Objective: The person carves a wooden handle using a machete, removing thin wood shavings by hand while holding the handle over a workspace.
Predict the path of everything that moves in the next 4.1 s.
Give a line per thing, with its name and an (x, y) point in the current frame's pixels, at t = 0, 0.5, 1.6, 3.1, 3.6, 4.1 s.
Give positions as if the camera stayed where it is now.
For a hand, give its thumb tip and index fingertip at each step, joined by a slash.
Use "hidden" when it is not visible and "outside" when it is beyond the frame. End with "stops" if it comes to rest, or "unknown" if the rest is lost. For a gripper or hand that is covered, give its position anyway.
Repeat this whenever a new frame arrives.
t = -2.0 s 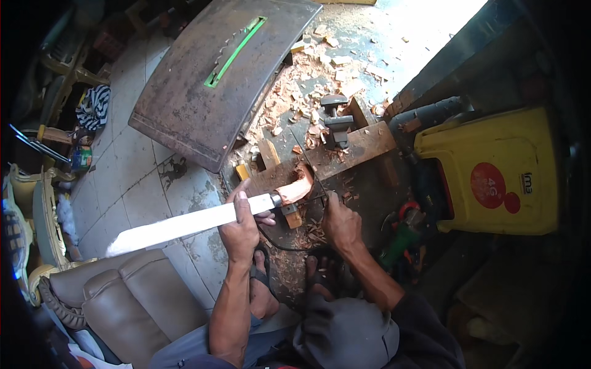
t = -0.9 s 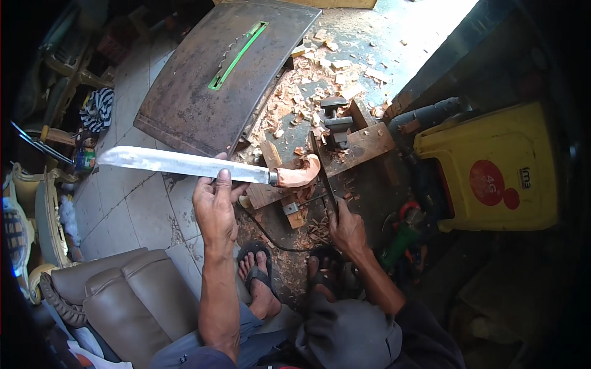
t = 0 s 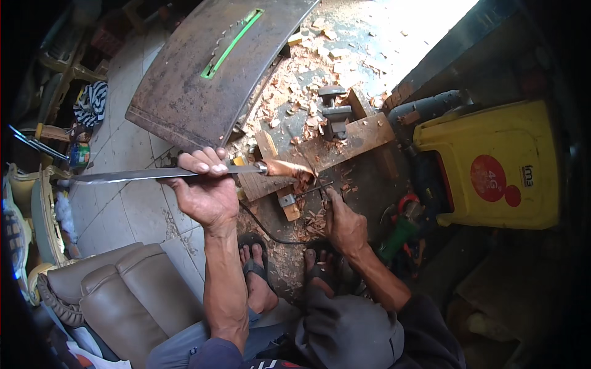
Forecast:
shiny machete with carved wooden handle: (192, 172) (176, 170) (186, 197) (190, 202) (196, 200) (202, 199)
dark carving machete: (312, 168) (302, 163) (318, 165) (302, 160) (314, 171) (312, 156)
left hand: (162, 179)/(201, 174) (173, 178)/(209, 168) (163, 209)/(196, 197) (166, 213)/(200, 201) (167, 210)/(201, 200) (165, 205)/(197, 203)
right hand: (330, 207)/(330, 188) (321, 202)/(320, 184) (326, 212)/(327, 193) (326, 205)/(325, 185) (329, 203)/(328, 187) (323, 195)/(324, 179)

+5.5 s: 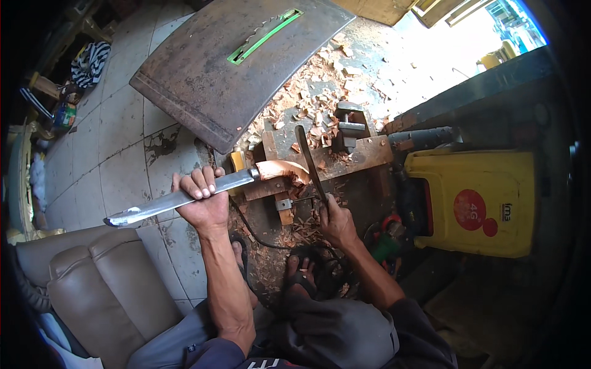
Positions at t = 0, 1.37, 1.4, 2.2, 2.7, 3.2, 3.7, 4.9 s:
shiny machete with carved wooden handle: (209, 189) (217, 208) (215, 205) (216, 205) (216, 203) (216, 204) (217, 203) (225, 190)
dark carving machete: (312, 173) (311, 173) (311, 164) (307, 169) (308, 170) (324, 168) (312, 162) (325, 176)
left hand: (174, 176)/(195, 200) (181, 197)/(202, 222) (181, 197)/(201, 223) (182, 196)/(205, 222) (183, 195)/(206, 221) (181, 197)/(206, 222) (182, 198)/(206, 223) (187, 194)/(193, 207)

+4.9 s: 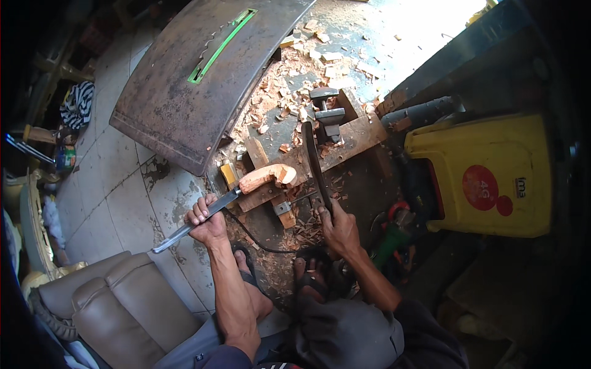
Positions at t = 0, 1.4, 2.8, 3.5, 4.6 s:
shiny machete with carved wooden handle: (222, 203) (209, 205) (216, 227) (270, 275) (294, 266)
dark carving machete: (318, 173) (339, 186) (319, 148) (297, 165) (310, 156)
left hand: (186, 213)/(194, 225) (170, 211)/(184, 216) (196, 240)/(192, 226) (270, 295)/(262, 280) (298, 299)/(293, 286)
right hand: (322, 209)/(324, 201) (344, 222)/(350, 209) (317, 191)/(320, 178) (306, 206)/(310, 190) (319, 209)/(321, 195)

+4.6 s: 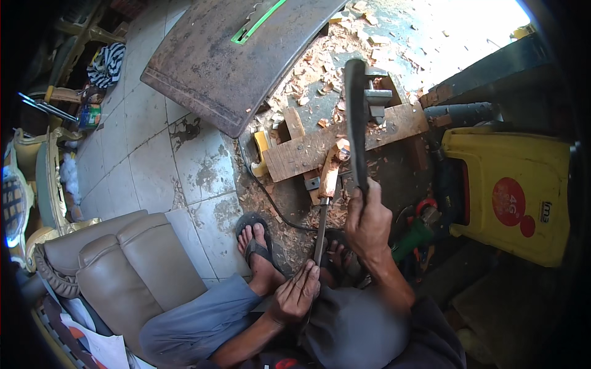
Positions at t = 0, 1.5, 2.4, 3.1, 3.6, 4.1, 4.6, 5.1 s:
shiny machete with carved wooden handle: (319, 245) (323, 240) (323, 242) (325, 236) stops
dark carving machete: (356, 134) (346, 136) (351, 147) (348, 137) (410, 157) (348, 132) (349, 138) (404, 141)
right hand: (357, 191)/(362, 176) (357, 188)/(362, 180) (363, 187)/(367, 175) (360, 181)/(365, 177) (365, 185)/(369, 177) (364, 186)/(371, 181) (364, 188)/(366, 178) (369, 185)/(372, 173)

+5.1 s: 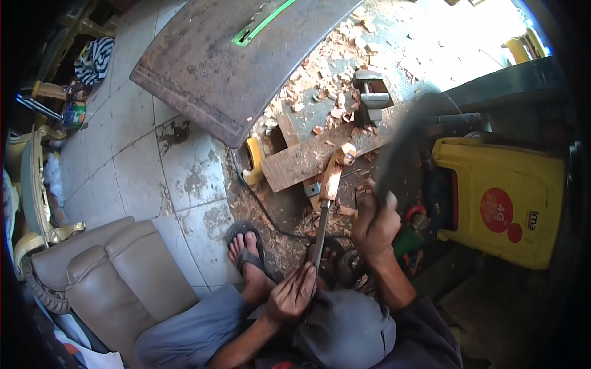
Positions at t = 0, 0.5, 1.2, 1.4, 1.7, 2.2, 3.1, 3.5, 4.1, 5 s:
shiny machete with carved wooden handle: (319, 245) (318, 244) (319, 243) (318, 243) (318, 243) (320, 244) (318, 245) (303, 248) (218, 175) (295, 60)
dark carving machete: (399, 152) (340, 138) (401, 150) (342, 136) (347, 134) (339, 142) (346, 140) (361, 132) (364, 165) (357, 158)
left hand: (312, 281)/(311, 266) (313, 281)/(312, 266) (311, 280)/(311, 265) (312, 279)/(312, 264) (312, 280)/(312, 265) (312, 279)/(312, 264) (309, 280)/(311, 265) (299, 279)/(294, 258) (152, 187)/(175, 168) outside/(276, 17)
right hand: (363, 195)/(366, 183) (357, 189)/(361, 177) (358, 189)/(365, 181) (356, 190)/(364, 187) (357, 187)/(363, 184) (355, 188)/(360, 188) (352, 191)/(358, 190) (361, 185)/(363, 177) (368, 210)/(369, 199) (350, 210)/(358, 191)

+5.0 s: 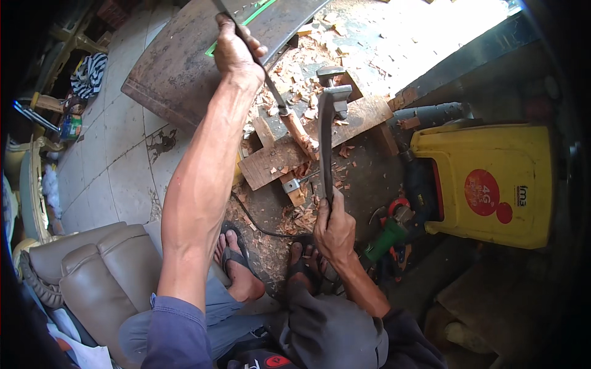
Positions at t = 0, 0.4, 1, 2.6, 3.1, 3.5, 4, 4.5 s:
shiny machete with carved wooden handle: (259, 66) (243, 74) (246, 75) (242, 80) (242, 79) (242, 78) (244, 74) (247, 79)
dark carving machete: (326, 152) (316, 133) (316, 137) (317, 141) (340, 135) (353, 139) (321, 137) (395, 186)
left hand: (218, 14)/(239, 30) (194, 29)/(226, 45) (191, 34)/(224, 50) (188, 41)/(222, 54) stops
right hand: (323, 203)/(330, 184) (315, 182)/(323, 166) (316, 179)/(322, 166) (325, 184)/(327, 174) (334, 191)/(340, 172) (330, 189)/(333, 177) (328, 182)/(330, 166) (330, 182)/(332, 169)

